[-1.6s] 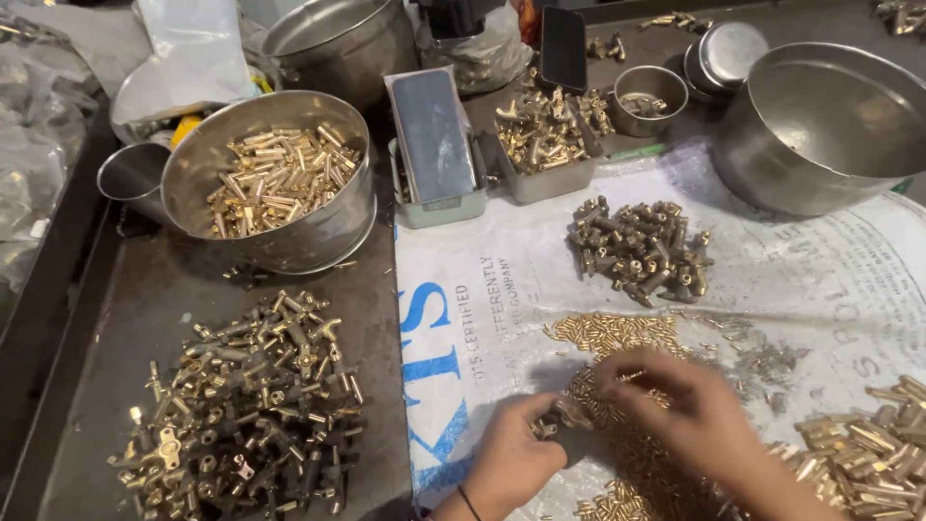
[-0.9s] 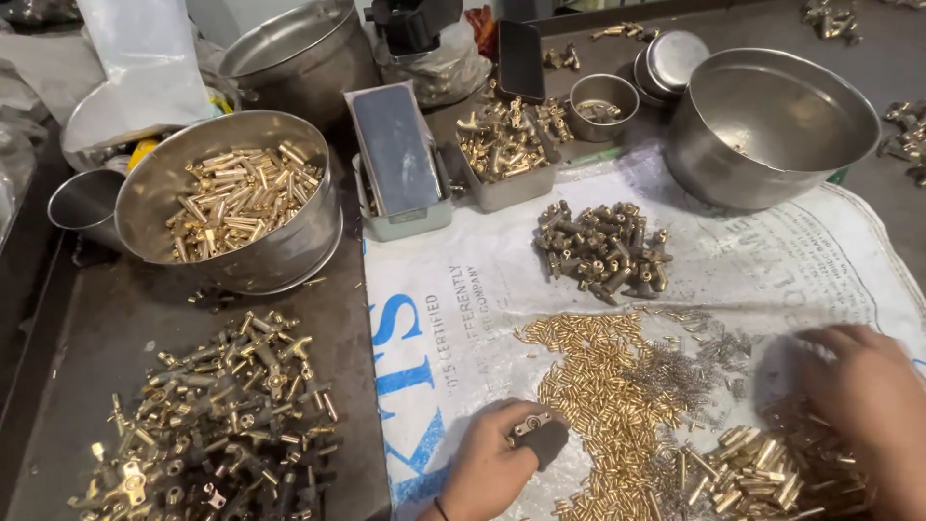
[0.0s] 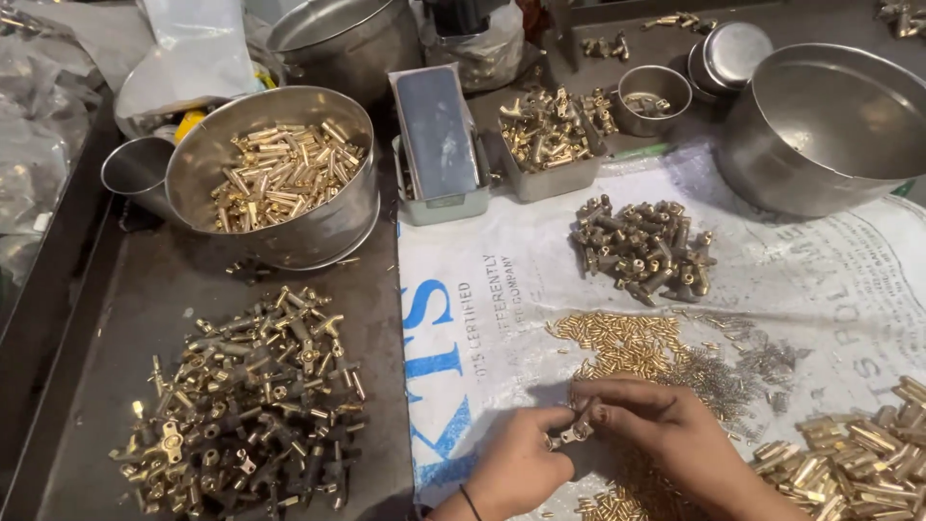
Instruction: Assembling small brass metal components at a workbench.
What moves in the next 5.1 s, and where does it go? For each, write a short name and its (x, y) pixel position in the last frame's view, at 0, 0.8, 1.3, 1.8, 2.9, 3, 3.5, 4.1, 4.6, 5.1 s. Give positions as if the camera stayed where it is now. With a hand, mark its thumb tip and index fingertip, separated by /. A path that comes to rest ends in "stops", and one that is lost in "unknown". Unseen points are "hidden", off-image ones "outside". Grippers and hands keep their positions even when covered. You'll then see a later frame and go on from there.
handful of brass valve fittings: (570, 430) (547, 437) (535, 430) (538, 444) (558, 382) (563, 386) (555, 392) (570, 420) (250, 352) (439, 382)
left hand: (581, 455)/(591, 429) (553, 394)/(573, 426) (531, 369)/(558, 404) (542, 393)/(560, 408) (563, 412)/(575, 402) (562, 413)/(574, 400) (565, 416)/(575, 400) (576, 444)/(585, 412) (294, 366)/(278, 329) (433, 432)/(463, 369)
right hand: (602, 413)/(579, 391) (573, 366)/(570, 350) (572, 420)/(566, 400) (571, 427)/(573, 406) (734, 336)/(730, 315) (741, 344)/(736, 325) (704, 336)/(709, 320) (608, 424)/(597, 410) (901, 384)/(907, 376) (808, 367)/(797, 349)

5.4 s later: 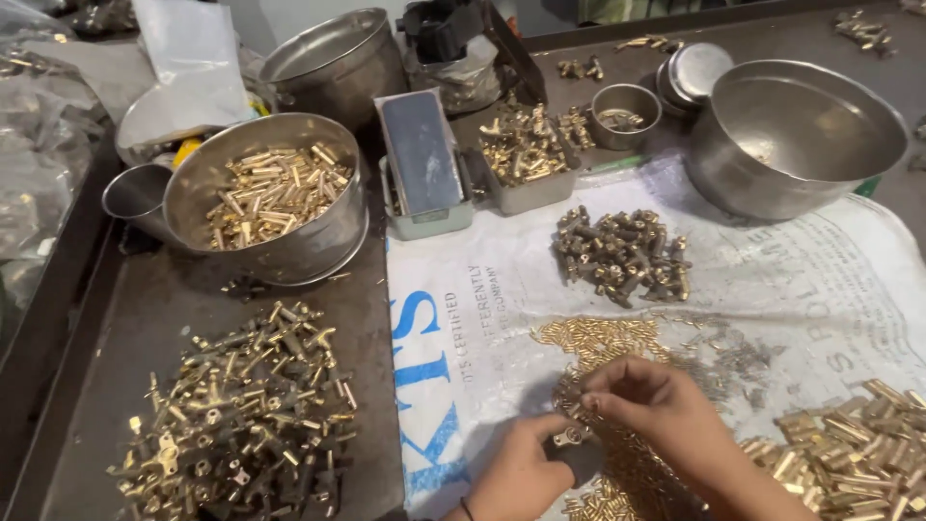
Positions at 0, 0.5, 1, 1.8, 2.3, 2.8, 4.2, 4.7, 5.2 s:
handful of brass valve fittings: (570, 431) (571, 428) (544, 431) (537, 422) (542, 439) (544, 413) (544, 410) (539, 419) (558, 415)
left hand: (578, 458)/(580, 432) (591, 459)/(594, 447) (541, 392)/(557, 422) (523, 385)/(549, 408) (544, 403)/(549, 433) (559, 432)/(563, 387) (555, 434)/(573, 416) (551, 437)/(572, 419) (561, 442)/(572, 416)
right hand: (597, 401)/(589, 391) (593, 414)/(588, 406) (591, 365)/(588, 349) (561, 419)/(556, 399) (633, 307)/(637, 291) (638, 353)/(635, 323) (752, 357)/(750, 335) (809, 366)/(812, 357) (585, 394)/(572, 386)

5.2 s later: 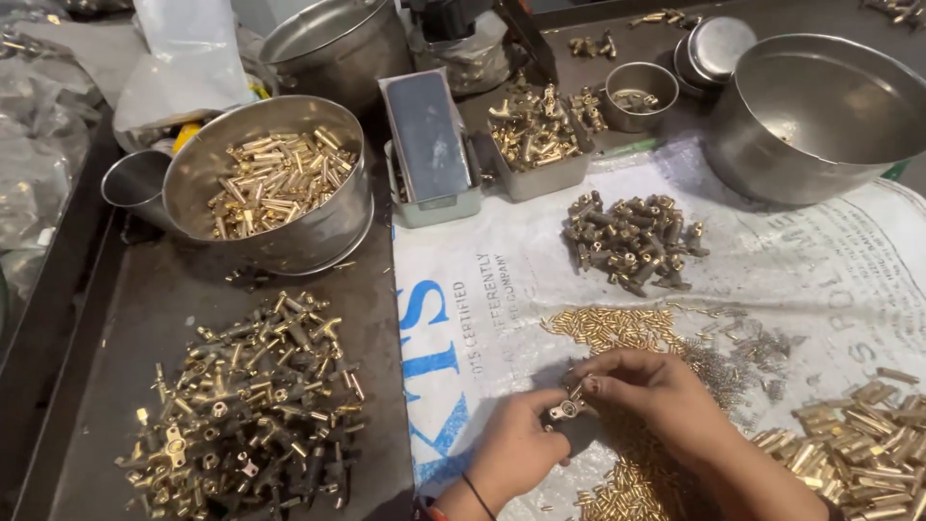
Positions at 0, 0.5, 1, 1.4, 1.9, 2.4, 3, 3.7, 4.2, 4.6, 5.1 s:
handful of brass valve fittings: (566, 408) (573, 408) (540, 423) (533, 416) (537, 421) (540, 434) (542, 387) (557, 420) (542, 400) (559, 409) (567, 425)
left hand: (570, 435)/(581, 408) (580, 438)/(584, 410) (547, 380)/(566, 409) (530, 364)/(557, 408) (526, 383)/(546, 394) (548, 398)/(567, 416) (556, 411)/(558, 384) (568, 439)/(582, 406) (565, 415)/(567, 401) (570, 433)/(577, 414) (585, 451)/(586, 424)
right hand: (594, 386)/(581, 378) (594, 393)/(581, 388) (613, 341)/(602, 328) (579, 371)/(577, 355) (553, 410)/(553, 393) (668, 283)/(677, 260) (713, 317)/(714, 303) (588, 417)/(582, 400) (880, 374)/(889, 363) (696, 360)/(691, 350) (594, 408)/(586, 407)

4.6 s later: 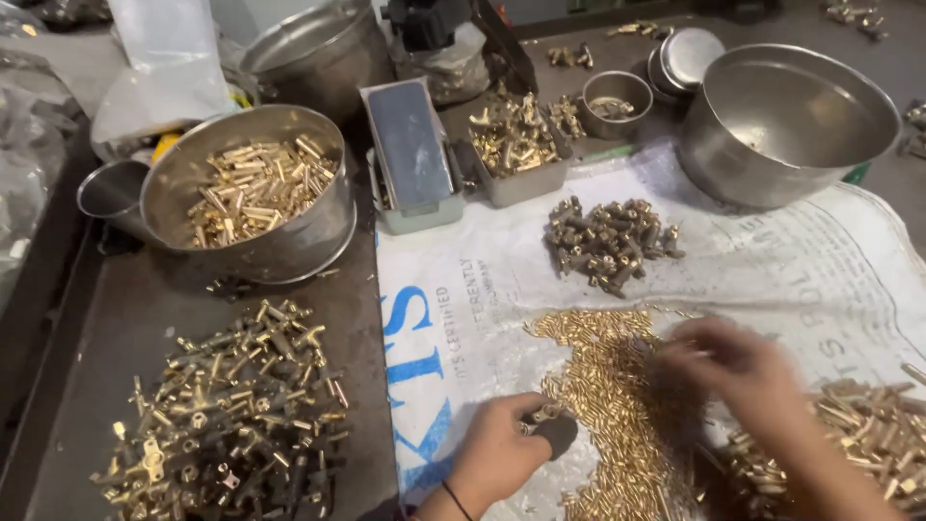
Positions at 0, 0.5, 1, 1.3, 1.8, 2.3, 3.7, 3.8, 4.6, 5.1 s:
handful of brass valve fittings: (544, 414) (551, 429) (521, 422) (507, 413) (509, 414) (521, 431) (547, 411) (541, 420) (202, 370) (567, 414)
left hand: (555, 437)/(561, 418) (569, 454)/(570, 428) (517, 376)/(541, 411) (496, 362)/(525, 400) (496, 374)/(518, 391) (522, 380)/(539, 395) (557, 434)/(560, 399) (546, 441)/(558, 401) (225, 390)/(194, 355) (561, 451)/(571, 418)
right hand: (675, 363)/(670, 354) (578, 412)/(570, 411) (539, 333)/(534, 324) (533, 338)/(533, 325) (530, 399)/(525, 382) (587, 327)/(586, 316) (601, 386)/(591, 368) (575, 415)/(568, 398) (908, 388)/(908, 388) (638, 398)/(626, 382)

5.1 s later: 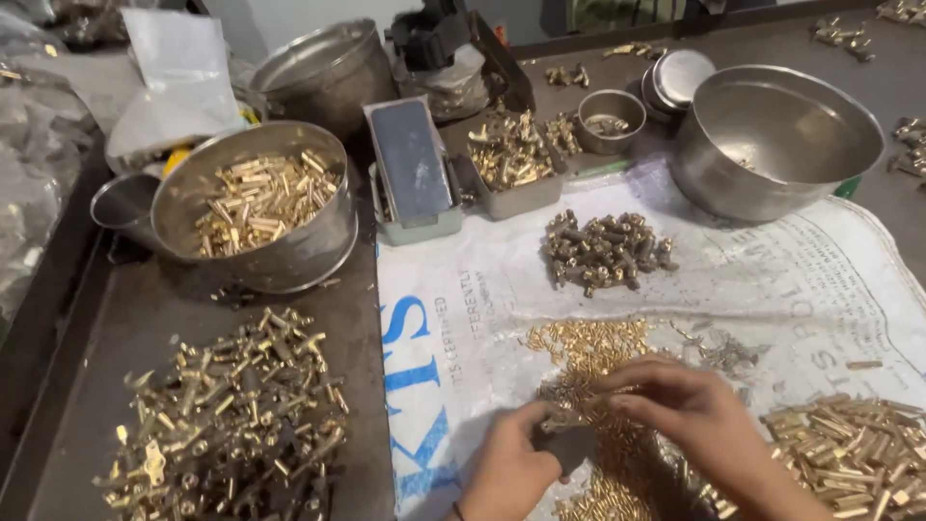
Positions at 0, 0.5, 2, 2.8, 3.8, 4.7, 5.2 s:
handful of brass valve fittings: (558, 415) (561, 432) (507, 418) (528, 440) (523, 411) (534, 416) (532, 403)
left hand: (551, 452)/(562, 420) (566, 464)/(569, 443) (501, 369)/(523, 406) (525, 403)/(546, 415) (539, 427)/(544, 402) (541, 432)/(550, 413) (535, 428)/(551, 400)
right hand: (628, 400)/(617, 385) (584, 414)/(573, 410) (552, 383)/(547, 366) (555, 425)/(550, 405) (668, 328)/(669, 312) (678, 336)/(685, 324) (575, 404)/(562, 393)

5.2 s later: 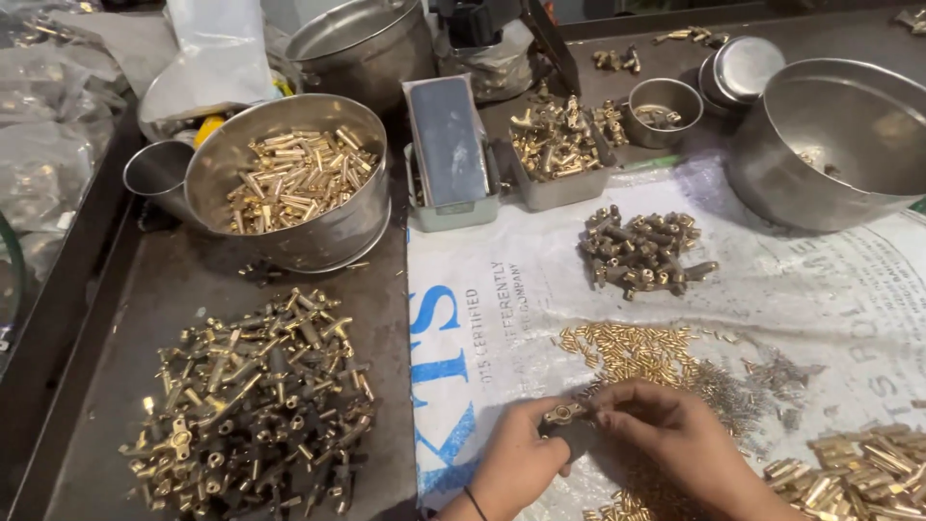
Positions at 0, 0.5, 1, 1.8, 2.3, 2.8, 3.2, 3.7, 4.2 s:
handful of brass valve fittings: (566, 414) (566, 421) (559, 414) (574, 417) (551, 437) (518, 411) (527, 410) (530, 421) (535, 414)
left hand: (569, 441)/(586, 412) (576, 446)/(587, 421) (574, 439)/(585, 418) (572, 449)/(581, 428) (555, 404)/(569, 420) (497, 355)/(537, 399) (507, 361)/(537, 397) (521, 385)/(541, 398) (519, 388)/(541, 399)
right hand: (612, 418)/(597, 405) (631, 396)/(620, 385) (798, 356)/(796, 336) (603, 403)/(589, 387) (595, 380)/(582, 347) (568, 360)/(558, 344) (552, 401)/(549, 385) (555, 408)/(553, 391) (554, 406)/(552, 394)

